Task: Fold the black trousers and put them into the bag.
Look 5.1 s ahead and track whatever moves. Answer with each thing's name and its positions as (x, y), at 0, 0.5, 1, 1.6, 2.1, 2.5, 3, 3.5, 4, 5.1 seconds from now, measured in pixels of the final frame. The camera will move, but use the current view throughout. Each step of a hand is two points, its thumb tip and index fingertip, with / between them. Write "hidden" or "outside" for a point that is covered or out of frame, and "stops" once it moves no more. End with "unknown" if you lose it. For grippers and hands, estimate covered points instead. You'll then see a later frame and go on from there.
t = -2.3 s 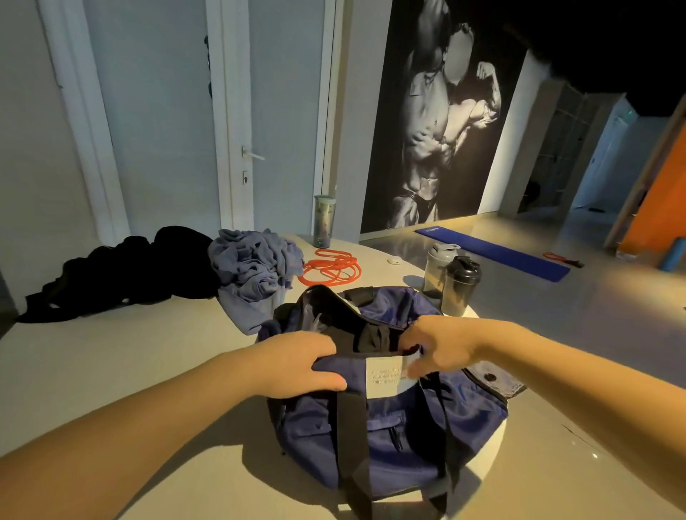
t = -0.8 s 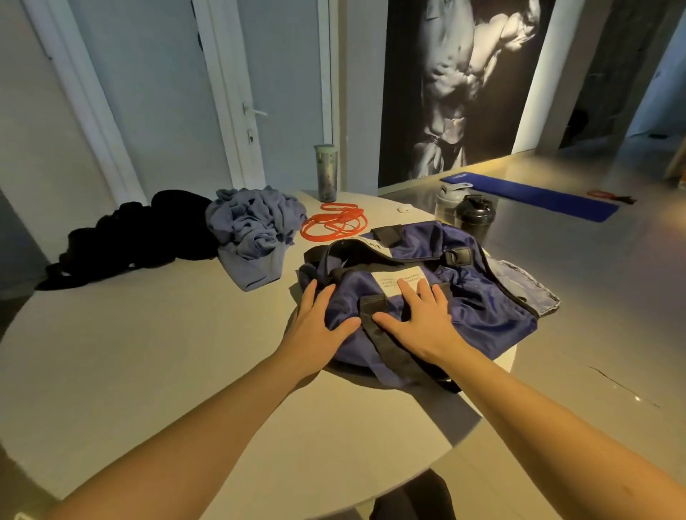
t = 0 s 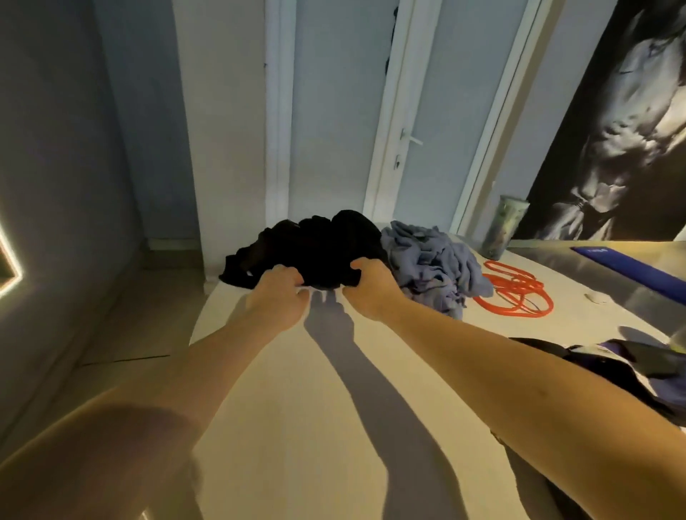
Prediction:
black shorts with reflective stripe: (289, 255) (288, 257) (278, 265) (306, 331) (314, 412) (334, 445) (389, 356) (448, 308) (299, 328) (365, 212)
black trousers: (356, 241) (349, 241) (361, 244) (380, 247) stops
left hand: (303, 290)/(299, 283) (310, 268)/(296, 255) (336, 255)/(332, 244) (286, 323)/(280, 292) (334, 383)/(328, 397) (369, 350)/(369, 324) (426, 150)/(454, 202) outside outside outside
right hand: (349, 291)/(354, 265) (366, 248)/(367, 253) (390, 219)/(391, 215) (373, 308)/(367, 300) (394, 330)/(398, 331) (426, 338)/(408, 335) (530, 136)/(500, 123) (638, 40)/(569, 67) (498, 144)/(425, 111) (624, 5)/(590, 20)

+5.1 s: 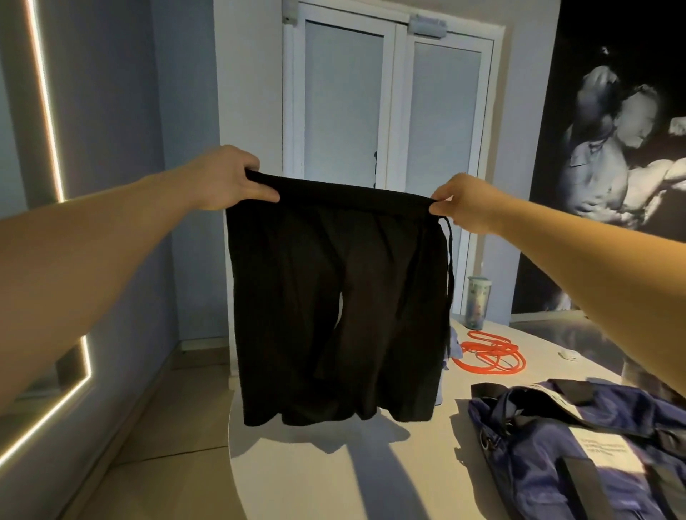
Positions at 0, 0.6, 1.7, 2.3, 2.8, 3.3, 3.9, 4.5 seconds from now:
black shorts with reflective stripe: (338, 300) (291, 396) (383, 414) (321, 333) (334, 357) (367, 415) (364, 458) (358, 434)
left hand: (284, 196)/(253, 193) (353, 228)/(330, 221) (378, 349)/(364, 366) (353, 185)/(344, 199) (274, 239)/(267, 241) (307, 366)/(308, 370) (336, 403)/(327, 415) (329, 446)/(317, 430)
right hand: (433, 205)/(428, 206) (360, 257)/(364, 266) (411, 263)/(396, 262) (371, 321)/(362, 312) (413, 278)/(409, 281) (438, 341)/(434, 351) (394, 464)/(391, 460) (367, 484)/(346, 433)

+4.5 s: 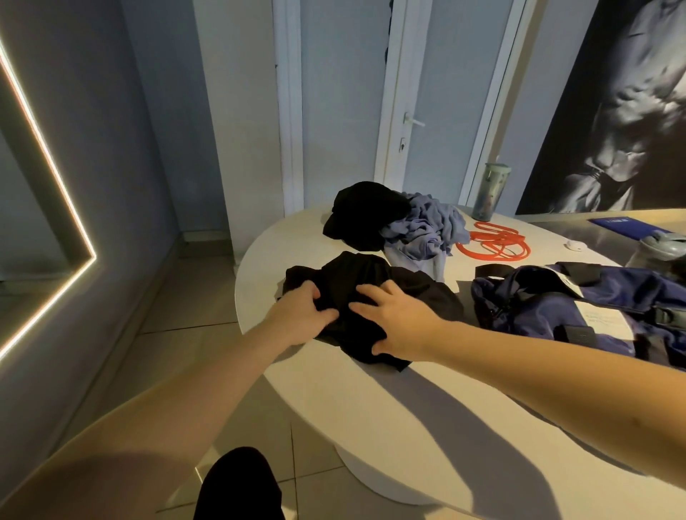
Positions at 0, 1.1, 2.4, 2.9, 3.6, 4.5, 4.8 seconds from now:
black shorts with reflective stripe: (362, 303) (369, 309) (361, 306) (356, 317) (354, 222) (416, 220) (409, 219)
left hand: (334, 313)/(322, 300) (332, 263)/(328, 257) (352, 223)/(342, 240) (320, 286)/(310, 259) (259, 90)/(265, 94) (400, 56)/(391, 62) (346, 14)/(349, 12)
right hand: (370, 344)/(351, 302) (428, 276)/(423, 257) (394, 259)/(373, 246) (408, 294)/(417, 300) (470, 95)/(466, 104) (410, 15)/(399, 23) (476, 111)/(445, 91)

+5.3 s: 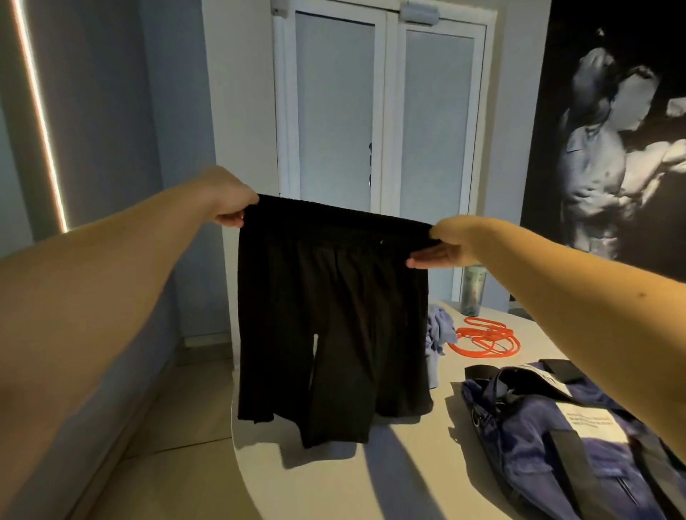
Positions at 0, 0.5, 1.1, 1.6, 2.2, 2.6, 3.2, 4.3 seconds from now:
black shorts with reflective stripe: (334, 319) (335, 329) (336, 345) (334, 366) (341, 363) (323, 348) (345, 338) (339, 360)
left hand: (251, 205)/(248, 211) (269, 238)/(278, 240) (243, 251)/(240, 260) (281, 297)/(274, 289) (316, 262)/(308, 271) (273, 216)/(276, 212) (241, 234)/(245, 243) (275, 262)/(263, 250)
right hand: (428, 240)/(420, 248) (375, 209)/(375, 227) (395, 231)/(401, 245) (359, 242)/(361, 252) (368, 263)/(340, 239) (397, 292)/(405, 296) (406, 237)/(399, 237) (398, 245)/(407, 248)

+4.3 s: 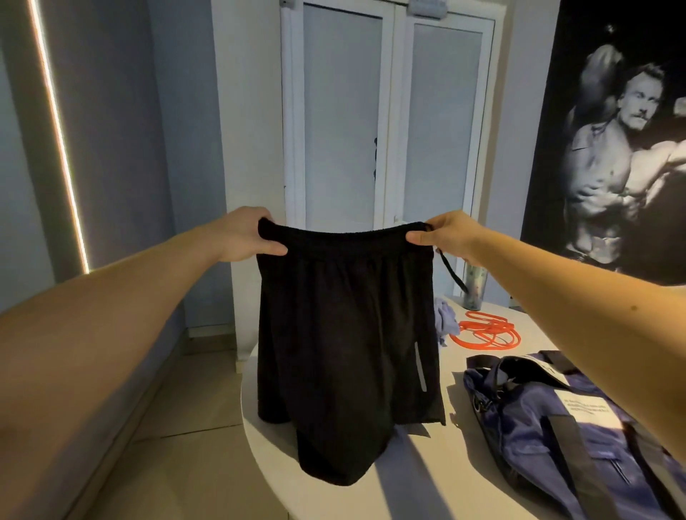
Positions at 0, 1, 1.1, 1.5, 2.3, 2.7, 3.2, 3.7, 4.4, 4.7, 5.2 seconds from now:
black shorts with reflective stripe: (348, 343) (356, 448) (357, 449) (345, 456) (344, 425) (342, 419) (334, 436) (333, 442) (333, 438) (329, 436) (337, 458)
left hand: (289, 248)/(276, 237) (303, 330)/(298, 320) (308, 345)/(305, 333) (313, 354)/(307, 341) (427, 466)/(397, 435) (397, 439)/(395, 434) (325, 410)/(327, 402) (342, 431)/(339, 391) (328, 486)/(330, 438) outside/(322, 465) outside/(305, 512)
right hand: (406, 234)/(415, 238) (400, 327)/(410, 328) (397, 341)/(405, 341) (394, 355)/(403, 352) (395, 387)/(412, 384) (412, 380)/(411, 385) (341, 342)/(349, 341) (320, 347)/(333, 344) (323, 379)/(326, 370) (340, 484)/(337, 457) outside/(340, 490)

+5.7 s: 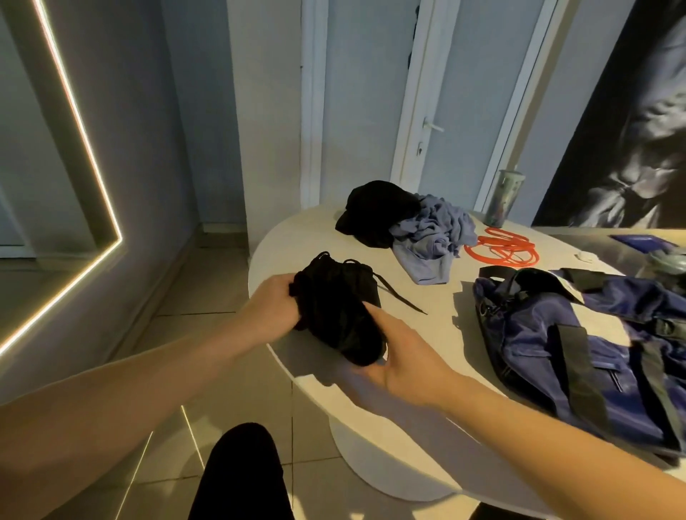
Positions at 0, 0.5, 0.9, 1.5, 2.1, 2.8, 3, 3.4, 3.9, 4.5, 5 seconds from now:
navy duffel bag: (584, 348) (584, 348) (584, 348) (584, 348) (584, 348) (584, 348) (584, 348) (584, 348) (563, 377) (580, 400) (559, 394)
black shorts with reflective stripe: (339, 306) (332, 285) (333, 287) (339, 299) (334, 311) (402, 307) (477, 290) (617, 306) (671, 270) (609, 282) (599, 286)
left hand: (301, 297)/(306, 308) (319, 247)/(313, 244) (312, 253)/(301, 238) (335, 285)/(331, 267) (316, 288)/(301, 263) (384, 296)/(368, 297) (482, 266)/(456, 269) (618, 227)/(604, 268) (591, 322)/(564, 306) (607, 336)/(616, 332) (547, 276)/(545, 262)
right hand: (349, 358)/(344, 304) (374, 268)/(375, 256) (373, 264)/(369, 240) (348, 277)/(347, 266) (342, 298)/(366, 292) (422, 300)/(449, 264) (497, 287)/(517, 242) (618, 275)/(626, 257) (656, 267)/outside (599, 291)/(628, 262) (613, 313)/(641, 260)

